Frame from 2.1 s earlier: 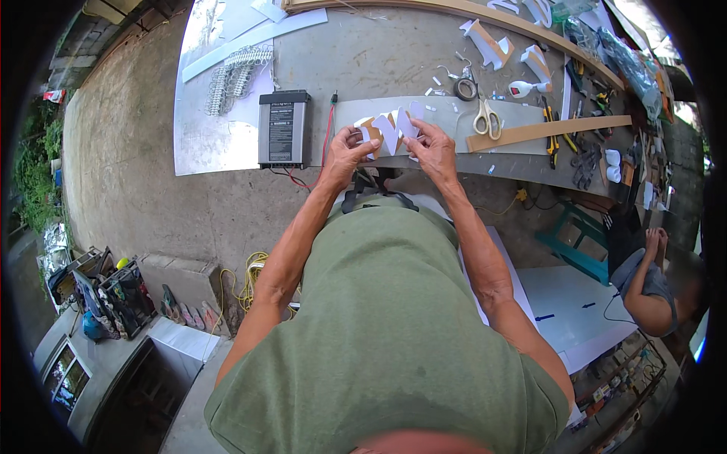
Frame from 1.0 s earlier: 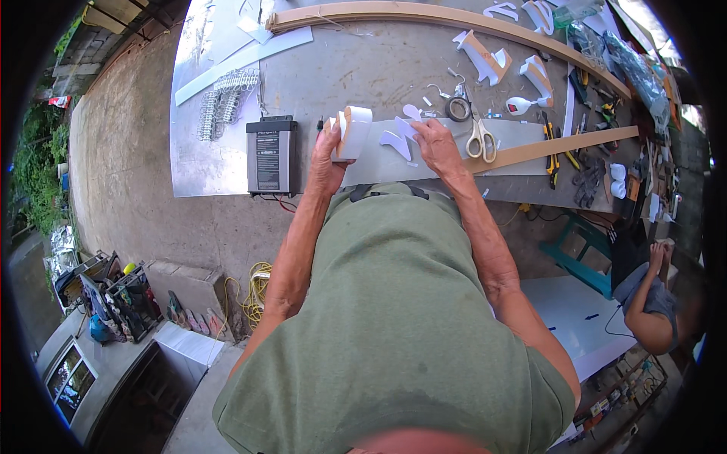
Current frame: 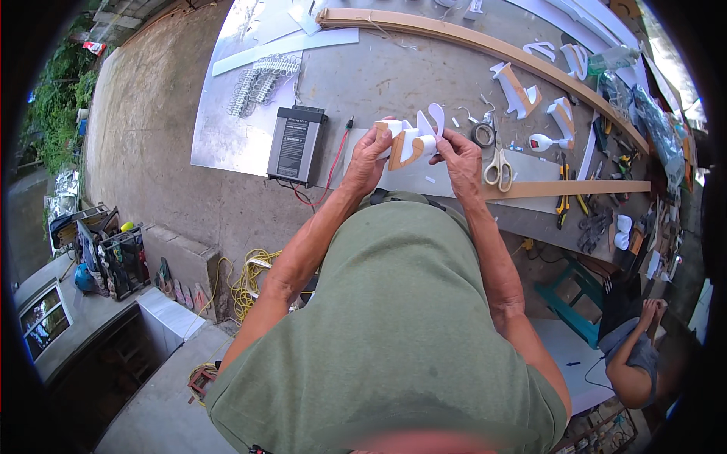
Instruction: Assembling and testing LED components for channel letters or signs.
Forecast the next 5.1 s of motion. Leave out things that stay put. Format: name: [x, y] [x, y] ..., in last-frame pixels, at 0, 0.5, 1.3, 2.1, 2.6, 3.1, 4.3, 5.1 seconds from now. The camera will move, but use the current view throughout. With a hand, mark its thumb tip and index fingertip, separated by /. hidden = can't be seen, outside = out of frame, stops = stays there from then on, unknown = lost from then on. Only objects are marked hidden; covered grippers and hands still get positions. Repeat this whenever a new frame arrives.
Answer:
tan and white 3D letter W shell: [407, 143] [380, 126] [389, 131] [406, 138] [407, 143] [410, 143] [406, 147] [382, 142]
flat white letter W cutout: [428, 125] [408, 126] [409, 138] [419, 145] [420, 150] [418, 147] [416, 152] [402, 144]
left hand: [388, 131]/[394, 121] [380, 117]/[404, 108] [389, 118]/[414, 116] [369, 113]/[422, 120] [384, 120]/[419, 124] [383, 123]/[422, 122] [383, 126]/[420, 128] [373, 165]/[405, 107]
right hand: [436, 138]/[431, 129] [406, 156]/[409, 131] [418, 167]/[422, 122] [424, 165]/[426, 121] [412, 182]/[423, 127] [411, 181]/[426, 124] [410, 180]/[421, 125] [403, 174]/[395, 112]

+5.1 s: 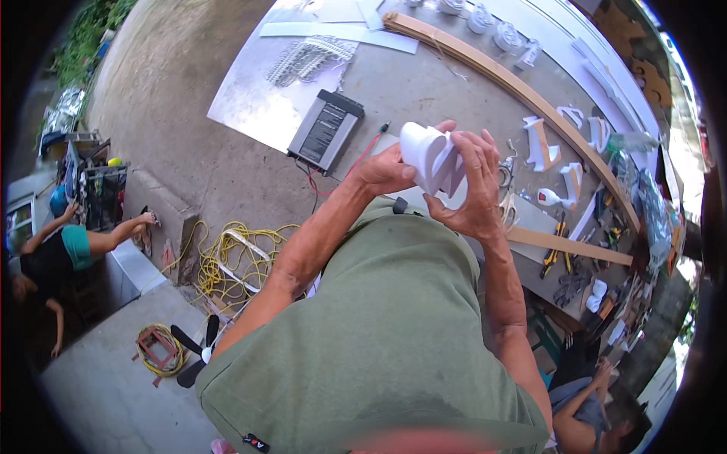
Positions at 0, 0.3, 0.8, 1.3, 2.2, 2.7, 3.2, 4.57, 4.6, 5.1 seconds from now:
tan and white 3D letter W shell: [427, 157] [430, 158] [450, 147] [459, 150] [474, 155] [489, 165] [484, 168] [432, 170] stops
flat white letter W cutout: [444, 165] [449, 170] [467, 153] [473, 156] [489, 155] [504, 150] [499, 155] [432, 174] stops
left hand: [416, 175]/[451, 132] [421, 195]/[455, 151] [449, 190]/[431, 106] [452, 172]/[419, 98] [454, 181]/[437, 105] [460, 180]/[462, 138] [453, 178]/[460, 137] [409, 170]/[410, 165] stops
right hand: [434, 191]/[453, 135] [434, 197]/[452, 138] [434, 205]/[474, 146] [443, 196]/[494, 160] [464, 197]/[508, 169] [504, 202]/[519, 170] [498, 202]/[518, 170] [449, 176]/[443, 168] stops

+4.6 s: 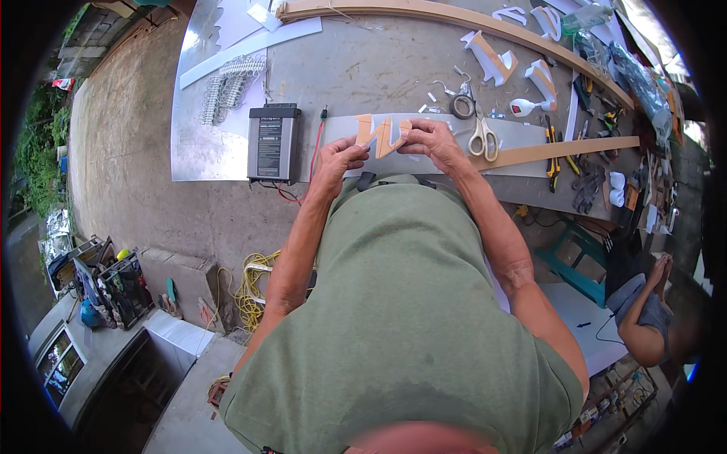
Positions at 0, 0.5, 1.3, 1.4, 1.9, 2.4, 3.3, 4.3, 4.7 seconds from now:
tan and white 3D letter W shell: [383, 134] [382, 136] [379, 139] [380, 138] [371, 86] [398, 52] stops
left hand: [363, 144]/[364, 138] [366, 149]/[367, 142] [366, 156]/[354, 156] [364, 156]/[352, 157] [359, 104]/[349, 101] [387, 67]/[373, 65] [265, 134]/[240, 125] [237, 110]/[237, 110] [232, 133]/[219, 128]
right hand: [404, 132]/[397, 126] [402, 133]/[397, 128] [405, 122]/[398, 127] [408, 121]/[399, 126] [413, 131]/[412, 118] [417, 135]/[415, 122] [394, 163]/[391, 148] [406, 172]/[403, 160] [390, 157]/[385, 145]

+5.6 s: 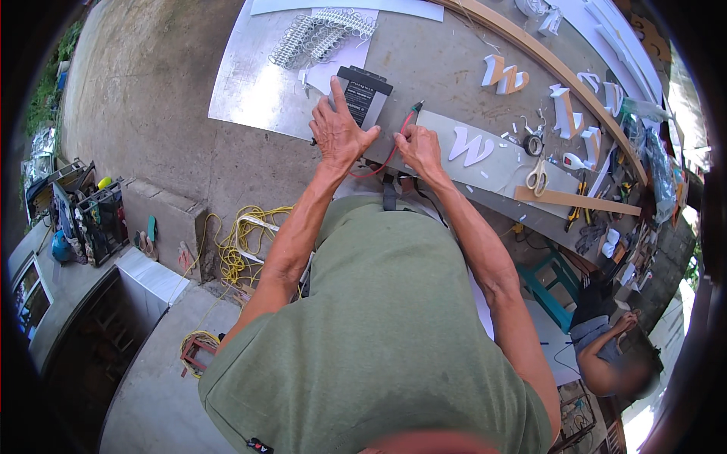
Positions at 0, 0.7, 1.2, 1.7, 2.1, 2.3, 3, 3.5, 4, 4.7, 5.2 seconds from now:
flat white letter W cutout: [470, 146] [470, 146] [470, 146] [476, 145] [486, 139] stops
grey and black power supply: [358, 104] [332, 97] stops
red test lead with clip: [404, 126] [376, 110] stops
strip of wired white LED modules: [345, 23] [345, 23] [350, 21] outside outside [378, 27] [434, 87] [419, 92] stops
short wired LED module piece: [534, 123] [534, 123] [534, 123] [534, 123] [534, 123] [534, 123] [523, 124] [476, 119] stops
left hand: [375, 130]/[330, 80] [344, 97]/[307, 59] [334, 21]/[360, 5] outside outside [376, 20]/[378, 16] [427, 85]/[429, 69] [465, 119]/[466, 110] stops
right hand: [395, 137]/[406, 144] [369, 116]/[375, 127] [419, 160]/[421, 150] [449, 170]/[460, 151] [507, 147]/[512, 136] [529, 139]/[530, 129] [521, 130]/[524, 129] [472, 137]/[475, 138] [469, 132]/[474, 134] [470, 143]/[473, 131] [467, 159]/[472, 151]

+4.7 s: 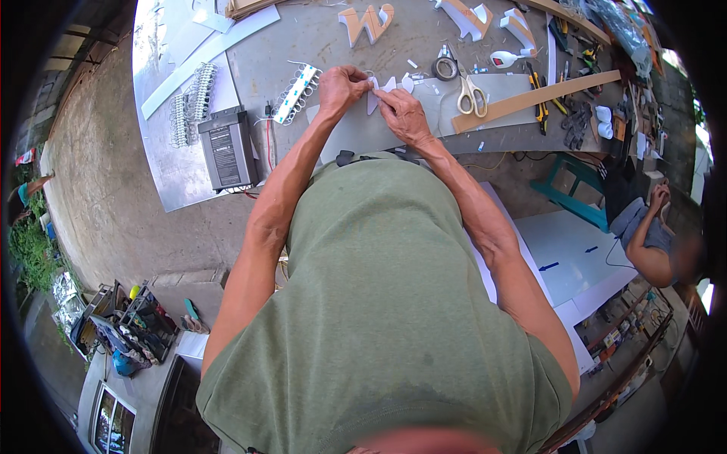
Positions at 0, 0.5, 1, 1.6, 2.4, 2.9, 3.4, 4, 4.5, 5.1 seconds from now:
right hand: [380, 105]/[376, 92] [388, 121]/[389, 110] [381, 109]/[380, 100] [375, 105]/[377, 108] [383, 91]/[382, 86] [375, 100]/[375, 90] [372, 98]/[375, 86] [373, 94]/[377, 90] [376, 96]/[378, 88] [383, 105]/[388, 99]

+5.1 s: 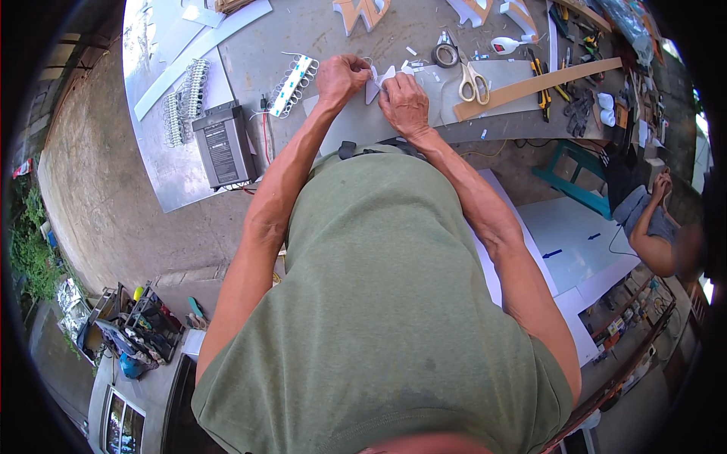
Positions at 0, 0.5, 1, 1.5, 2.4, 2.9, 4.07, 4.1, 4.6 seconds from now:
flat white letter W cutout: [386, 81] [391, 82] [392, 81] [380, 89] [375, 86] [380, 86] [370, 81] [372, 81] [383, 55]
strip of wired white LED modules: [293, 85] [293, 85] [293, 85] [293, 85] [294, 79] [337, 107] [344, 104] [347, 104] [354, 110]
short wired LED module piece: [373, 72] [373, 75] [374, 75] [370, 70] [247, 45] stops
left hand: [369, 73]/[364, 66] [368, 71]/[367, 65] [373, 71]/[368, 64] [368, 72]/[363, 65] [284, 73]/[282, 67] [324, 99]/[326, 96] [336, 98]/[331, 87] [337, 98]/[333, 87] [348, 107]/[345, 94]
right hand: [382, 94]/[386, 87] [374, 104]/[374, 99] [375, 107]/[372, 98] [398, 81]/[385, 72] [393, 102]/[385, 77] [403, 50]/[401, 36] [391, 108]/[382, 98] [393, 109]/[383, 98] [408, 82]/[404, 70]

